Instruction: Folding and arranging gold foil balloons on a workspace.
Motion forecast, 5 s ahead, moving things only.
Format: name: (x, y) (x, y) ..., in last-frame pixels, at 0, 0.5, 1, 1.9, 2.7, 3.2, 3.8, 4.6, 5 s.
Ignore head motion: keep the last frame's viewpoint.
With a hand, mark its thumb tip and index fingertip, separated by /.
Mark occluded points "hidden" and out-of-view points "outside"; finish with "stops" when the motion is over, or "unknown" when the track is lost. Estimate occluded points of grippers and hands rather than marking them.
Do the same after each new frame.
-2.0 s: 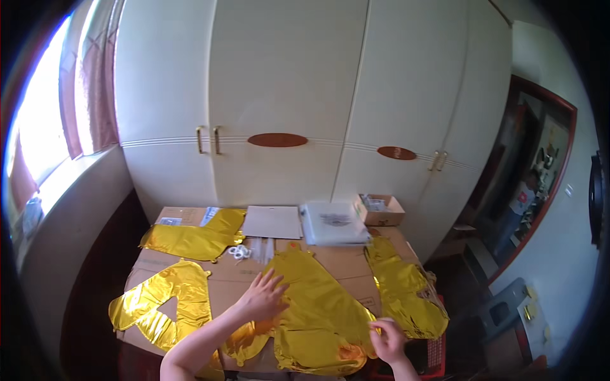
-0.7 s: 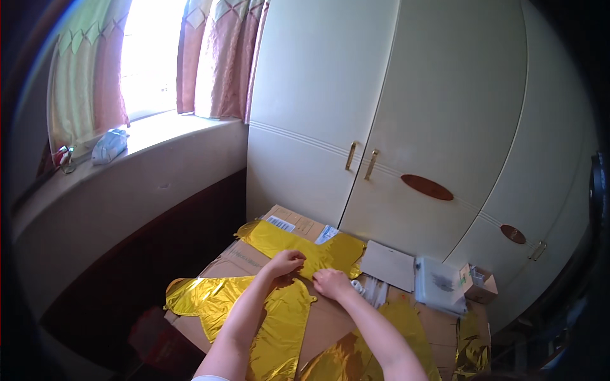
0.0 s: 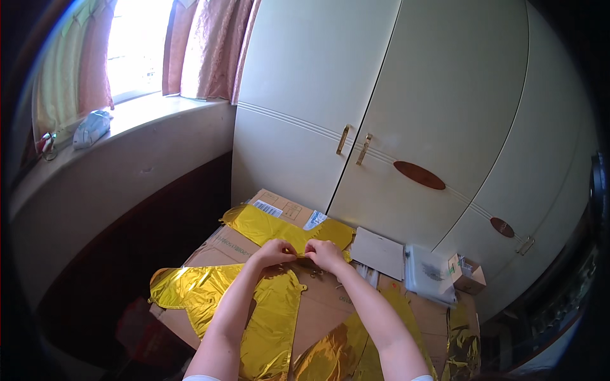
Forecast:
left hand: (294, 258)/(294, 254) (291, 248)/(290, 247) (291, 247)/(289, 246) (288, 241)/(286, 240) (293, 243)/(289, 244) (293, 250)/(289, 247) (294, 249)/(288, 248) (291, 247)/(287, 245) (291, 245)/(286, 244)
right hand: (306, 254)/(309, 251) (302, 273)/(307, 269) (316, 256)/(322, 254) (325, 252)/(323, 249) (324, 241)/(321, 239) (326, 235)/(324, 227) (322, 252)/(325, 239) (320, 262)/(324, 257) (321, 258)/(330, 252)

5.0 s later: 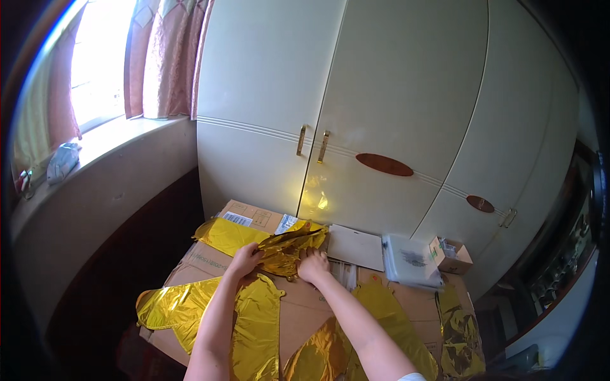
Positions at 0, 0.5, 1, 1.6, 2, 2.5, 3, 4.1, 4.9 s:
gold foil L-shaped balloon: (267, 241) (243, 200) (167, 185) (266, 242) (364, 260) (430, 266) (405, 347) (384, 359) (387, 360)
left hand: (264, 253)/(259, 252) (220, 190)/(219, 185) (144, 141)/(147, 131) (268, 182)/(266, 174) (324, 235)/(323, 226) (369, 285)/(365, 275) (374, 310)/(382, 300) (356, 330)/(364, 313) (377, 376)/(386, 349)
right hand: (297, 261)/(305, 253) (295, 260)/(301, 249) (289, 261)/(299, 247) (297, 294)/(311, 254) (418, 273)/(414, 266) (505, 255)/(502, 251) outside/(429, 380) outside outside

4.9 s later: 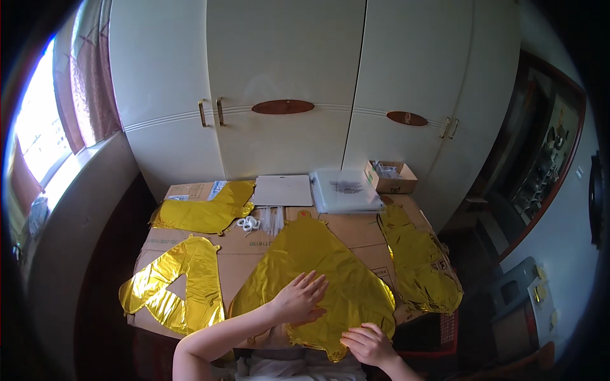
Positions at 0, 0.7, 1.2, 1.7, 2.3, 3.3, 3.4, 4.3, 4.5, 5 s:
gold foil L-shaped balloon: (329, 293) (330, 291) (330, 294) (333, 304) stops
left hand: (324, 311)/(325, 282) (328, 296)/(327, 261) (324, 293)/(321, 260) (325, 293)/(321, 260) unknown
right hand: (349, 345)/(344, 340) (349, 342)/(345, 339) (345, 350)/(344, 339) (352, 272)/(355, 259) (343, 264)/(351, 254) (349, 251)/(344, 254) (345, 261)/(341, 261) (333, 284)/(328, 267) (334, 284)/(329, 263) (334, 290)/(330, 259)

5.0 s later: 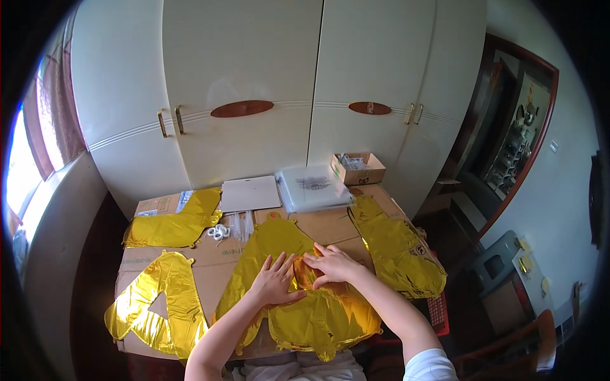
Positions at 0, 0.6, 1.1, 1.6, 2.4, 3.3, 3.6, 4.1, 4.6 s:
left hand: (305, 295)/(286, 270) (304, 288)/(309, 276) (305, 277)/(310, 264) (307, 288)/(306, 257) (308, 286)/(306, 255) (309, 283)/(307, 253) (310, 302)/(310, 275) (303, 318)/(304, 283) (304, 317)/(306, 283)
right hand: (314, 289)/(306, 258) (316, 288)/(307, 252) (315, 288)/(305, 248) (315, 291)/(306, 249) (380, 334)/(387, 321) (367, 327)/(363, 319) (363, 329)/(363, 321) (365, 329)/(367, 316) (363, 331)/(369, 313)

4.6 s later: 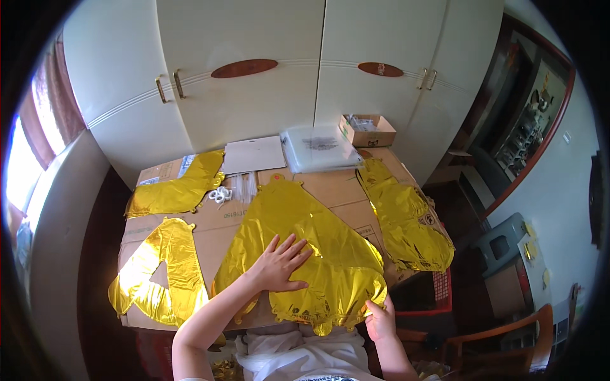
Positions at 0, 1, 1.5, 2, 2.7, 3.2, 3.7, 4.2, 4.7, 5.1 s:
gold foil L-shaped balloon: (321, 278) (321, 279) (311, 280) (311, 277) (313, 283) (308, 281) stops
left hand: (306, 285)/(309, 248) (305, 286)/(309, 249) (305, 286)/(308, 248) (289, 274)/(309, 248) (289, 270)/(309, 248) (279, 270)/(311, 248) unknown
right hand: (366, 302)/(373, 282) (358, 302)/(363, 283) (334, 302)/(340, 274) (312, 316)/(310, 287) (338, 314)/(337, 297) (326, 316)/(324, 296) (324, 312)/(322, 296) (325, 296)/(323, 289) (325, 295)/(322, 280) (325, 296)/(321, 273)

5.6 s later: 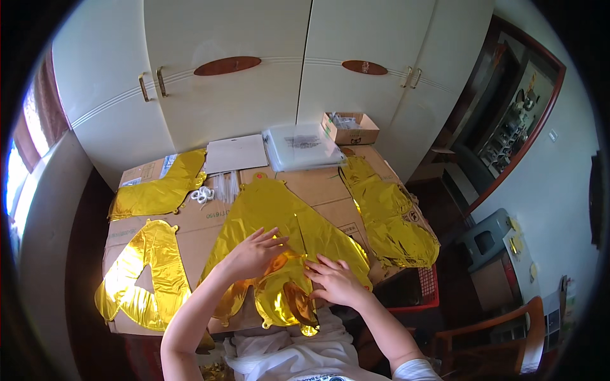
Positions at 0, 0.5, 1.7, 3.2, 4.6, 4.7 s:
gold foil L-shaped balloon: (289, 282) (292, 290) (294, 296) stops
left hand: (275, 262)/(287, 245) (300, 301)/(308, 261) unknown
right hand: (312, 296)/(307, 271) (311, 296)/(308, 272) (320, 319)/(315, 316) (309, 310)/(309, 323) (311, 297)/(312, 288) (312, 300)/(313, 288)

